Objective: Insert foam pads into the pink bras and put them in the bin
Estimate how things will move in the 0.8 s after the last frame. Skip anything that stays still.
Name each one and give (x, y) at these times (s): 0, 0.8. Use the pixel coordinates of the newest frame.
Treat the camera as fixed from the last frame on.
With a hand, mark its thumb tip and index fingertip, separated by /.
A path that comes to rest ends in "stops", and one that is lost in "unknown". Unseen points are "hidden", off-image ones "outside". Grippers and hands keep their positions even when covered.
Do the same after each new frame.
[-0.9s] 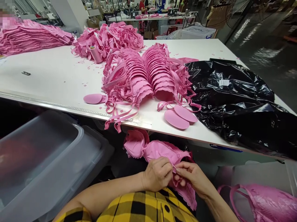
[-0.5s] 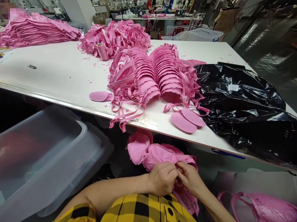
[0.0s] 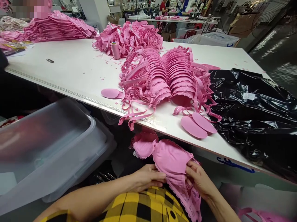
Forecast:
pink bra: (169, 162) (168, 169)
left hand: (168, 176)/(165, 174) (170, 191)/(170, 170)
right hand: (181, 168)/(180, 167) (176, 180)/(169, 171)

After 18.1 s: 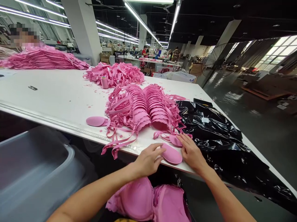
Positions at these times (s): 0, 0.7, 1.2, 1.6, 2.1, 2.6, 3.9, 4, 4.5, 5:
pink oval foam pad: (171, 154) (169, 165) (156, 190) (148, 188) (150, 186) (148, 188) (150, 189) (150, 190) (150, 193) (145, 194)
left hand: (161, 159)/(167, 153) (162, 160)/(166, 149) (150, 203)/(153, 181) (147, 198)/(148, 187) (151, 183)/(147, 176) (150, 187)/(146, 183) (146, 187)/(146, 181) (146, 186)/(146, 183) (147, 188)/(148, 189) (146, 189)/(144, 191)
right hand: (184, 147)/(176, 136) (175, 170)/(172, 158) (160, 198)/(158, 188) (149, 197)/(151, 189) (151, 184)/(153, 173) (151, 187)/(147, 182) (153, 195)/(149, 191) (151, 195)/(148, 193) (149, 191)/(148, 191) (148, 200)/(144, 190)

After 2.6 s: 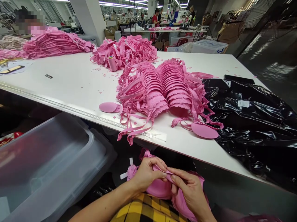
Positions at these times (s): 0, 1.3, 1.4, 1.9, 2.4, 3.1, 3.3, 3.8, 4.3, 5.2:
pink oval foam pad: (166, 175) (167, 175) (167, 176) (167, 178) (163, 179) (153, 175) (151, 178) (148, 198) (149, 195) (141, 168)
left hand: (170, 177)/(165, 172) (164, 175)/(164, 169) (164, 174)/(164, 171) (166, 176)/(167, 177) (164, 176)/(162, 177) (155, 169)/(154, 172) (154, 173)/(152, 178) (156, 194)/(153, 200) (153, 190)/(151, 203) (136, 170)/(143, 168)
right hand: (171, 176)/(165, 169) (172, 183)/(167, 178) (170, 183)/(167, 181) (168, 178)/(167, 178) (167, 186)/(162, 178) (157, 182)/(152, 176) (154, 190)/(145, 184) (157, 198)/(152, 200) (152, 196)/(151, 201) (145, 169)/(146, 174)

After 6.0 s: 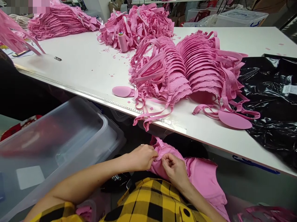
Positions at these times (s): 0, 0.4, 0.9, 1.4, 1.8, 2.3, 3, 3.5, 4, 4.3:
pink bra: (188, 173) (187, 169) (186, 165) (191, 170) (189, 169) (185, 172) (191, 173) (192, 166) (186, 167) (184, 167)
left hand: (153, 157)/(156, 161) (156, 163)/(156, 168) (164, 155)/(165, 155) (163, 154)/(166, 153) (165, 160)/(169, 162) (164, 163)/(163, 166) (168, 162)/(168, 164) (166, 152)/(167, 155) (164, 150)/(166, 152) (161, 158)/(166, 161)
right hand: (163, 159)/(163, 164) (165, 162)/(165, 169) (169, 159)/(166, 161) (169, 160)/(169, 165) (170, 163)/(168, 168) (172, 149)/(172, 155) (173, 150)/(170, 154) (174, 161)/(170, 161) (168, 157)/(163, 156) (165, 165)/(160, 162)

